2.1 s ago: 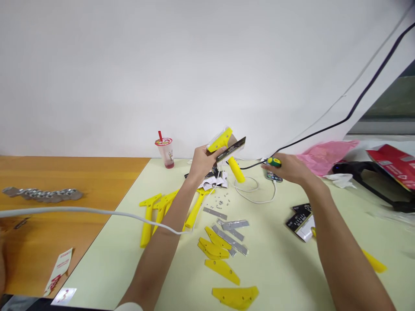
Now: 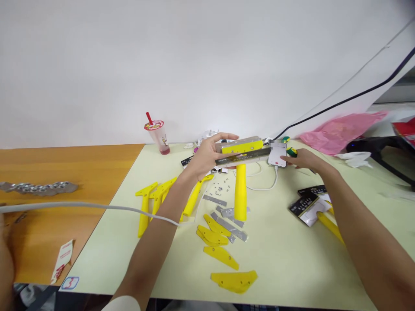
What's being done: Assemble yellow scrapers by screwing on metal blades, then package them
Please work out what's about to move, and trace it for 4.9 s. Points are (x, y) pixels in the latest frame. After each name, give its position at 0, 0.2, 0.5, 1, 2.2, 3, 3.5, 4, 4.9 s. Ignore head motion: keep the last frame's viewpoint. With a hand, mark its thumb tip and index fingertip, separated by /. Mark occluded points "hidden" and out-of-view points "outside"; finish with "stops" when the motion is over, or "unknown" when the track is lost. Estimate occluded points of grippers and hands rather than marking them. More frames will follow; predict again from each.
green and yellow screwdriver: (292, 153) (290, 157) (266, 160) (271, 149) (288, 148) (288, 167) outside (335, 174) (251, 199)
assembled yellow scraper: (241, 177) (242, 183) (240, 188) (231, 178) (242, 159) (239, 155) (311, 189) (308, 203) (302, 228)
black and white packaging card: (243, 156) (248, 165) (241, 176) (243, 157) (251, 143) (266, 163) (338, 154) hidden hidden
yellow scraper handle: (144, 212) (144, 212) (144, 212) (144, 212) (144, 212) (144, 212) (144, 212) (144, 212) (135, 182)
left hand: (246, 155)/(241, 139) (250, 161)/(245, 150) (247, 174)/(247, 161) (220, 136)/(237, 150) (255, 159)/(243, 140) (243, 157)/(255, 144) (261, 176)/(260, 163) (172, 211)/(171, 206) (145, 192)/(133, 178)
right hand: (280, 158)/(291, 160) (276, 162)/(294, 163) (252, 176)/(260, 173) (245, 152)/(262, 157) (273, 147)/(274, 148) (282, 157)/(277, 164) (353, 148)/(381, 154) unknown

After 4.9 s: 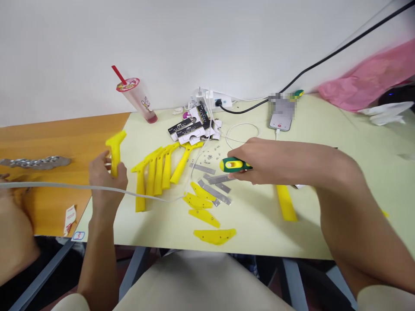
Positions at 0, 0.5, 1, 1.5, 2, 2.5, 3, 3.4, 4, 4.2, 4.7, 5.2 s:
green and yellow screwdriver: (235, 165) (243, 148) (251, 133) (244, 114) (231, 126) (227, 134) (227, 136) (225, 134) (227, 152) (223, 157) (210, 234) (216, 200)
yellow scraper handle: (115, 154) (226, 142) (220, 161) (210, 162) (209, 170) (205, 176) (210, 174) (209, 176) (202, 175) (198, 176) (184, 168) (185, 173)
metal blade: (219, 179) (230, 164) (242, 147) (224, 121) (210, 139) (207, 146) (212, 145) (207, 150) (202, 147) (195, 144) (178, 136) (188, 141)
metal blade: hidden hidden hidden hidden hidden hidden (230, 152) (226, 152) (238, 170) (228, 175) stops
yellow clamp plate: (215, 236) (215, 236) (215, 236) (215, 236) (215, 236) (215, 236) (215, 236) (215, 236) (215, 236) (215, 236) (201, 235) (201, 185)
left hand: (126, 163)/(111, 149) (215, 142)/(216, 127) (213, 152)/(211, 149) (209, 148)/(203, 147) (217, 155)/(215, 141) (215, 151)/(215, 155) (217, 152)/(218, 152) (217, 153)/(218, 155) (205, 142)/(206, 151) (196, 138)/(200, 145) (175, 133)/(182, 135) (186, 136)/(190, 139)
right hand: (235, 174)/(247, 172) (229, 182)/(220, 171) (254, 148)/(258, 144) (232, 125)/(234, 128) (220, 141)/(226, 141) (218, 149)/(228, 145) (224, 148)/(231, 144) (220, 152)/(229, 145) (230, 163)/(235, 160) (225, 171)/(231, 164) (213, 246)/(215, 227) (224, 199)/(214, 199)

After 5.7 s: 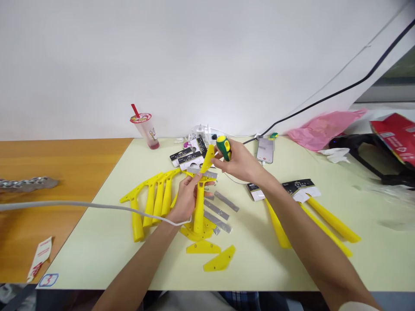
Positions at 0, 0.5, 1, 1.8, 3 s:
green and yellow screwdriver: (224, 148) (219, 155) (215, 161) (274, 146) (279, 148)
yellow scraper handle: (199, 206) (200, 205) (201, 203) (211, 194) (216, 171)
metal blade: (202, 173) (208, 173) hidden hidden (200, 91)
yellow clamp plate: (207, 159) (200, 168) (200, 170) (210, 157) (213, 101)
left hand: (204, 171)/(205, 173) (205, 173)/(203, 172) (204, 170)/(204, 172) (213, 158)/(214, 158) (210, 101)/(225, 102)
right hand: (212, 160)/(216, 155) (206, 166)/(213, 162) (209, 170)/(212, 164) (261, 155)/(272, 155) (268, 150)/(273, 153)

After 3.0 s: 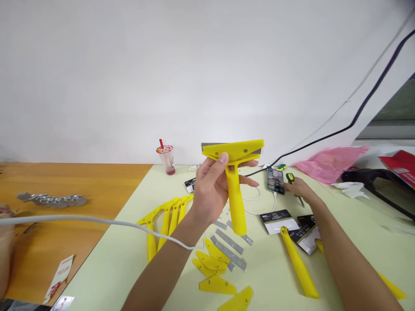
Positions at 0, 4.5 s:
yellow scraper handle: (235, 195) (246, 208)
yellow clamp plate: (233, 150) (255, 175)
left hand: (231, 150)/(239, 149) (257, 174)/(255, 175)

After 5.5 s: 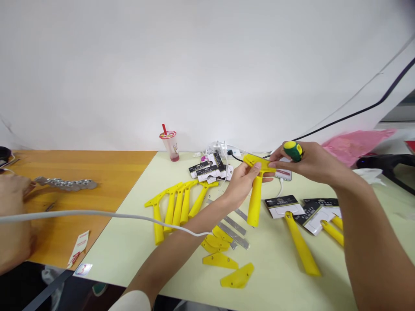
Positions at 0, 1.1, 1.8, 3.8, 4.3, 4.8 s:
green and yellow screwdriver: (293, 151) (295, 148) (291, 149) (292, 165) stops
yellow scraper handle: (255, 197) (250, 194) (253, 198) (257, 177) stops
yellow clamp plate: (259, 162) (261, 164) (264, 166) (264, 149) stops
left hand: (264, 159)/(266, 164) (272, 167)/(269, 168) (272, 166)/(273, 168) (272, 149)/(271, 137) (272, 150)/(273, 145) (272, 151)/(274, 148)
right hand: (266, 163)/(274, 162) (265, 160)/(275, 162) (262, 161)/(270, 161) (279, 168)/(297, 171) (290, 167)/(296, 168) (289, 169)/(295, 167)

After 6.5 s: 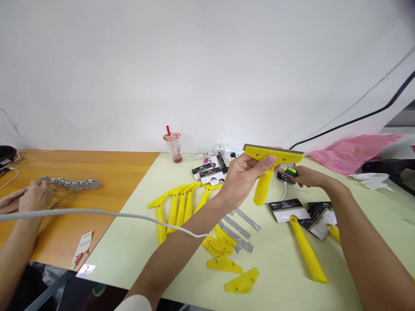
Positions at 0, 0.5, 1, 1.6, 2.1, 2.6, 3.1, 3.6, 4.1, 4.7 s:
green and yellow screwdriver: (292, 172) (296, 166) (301, 159) (290, 161) (289, 161) (289, 161) (293, 155) (289, 154) (289, 153) (307, 144)
yellow scraper handle: (264, 182) (264, 184) (251, 197) (259, 201) (261, 196) (259, 189) (265, 178) (277, 179) (276, 180) (283, 176)
metal blade: (274, 148) (273, 149) hidden hidden hidden (263, 157) (262, 152) (262, 152) (262, 151) (270, 139)
yellow clamp plate: (274, 155) (273, 156) (257, 168) (262, 171) (265, 169) (262, 163) (262, 158) (261, 159) (260, 158) (270, 146)
left hand: (282, 156)/(281, 141) (278, 156)/(278, 151) (267, 168)/(248, 157) (274, 172)/(255, 162) (266, 169)/(260, 160) (261, 164)/(255, 158) (253, 153)/(252, 152) (259, 159)/(254, 158) (261, 157)/(255, 156) (246, 152)/(246, 159)

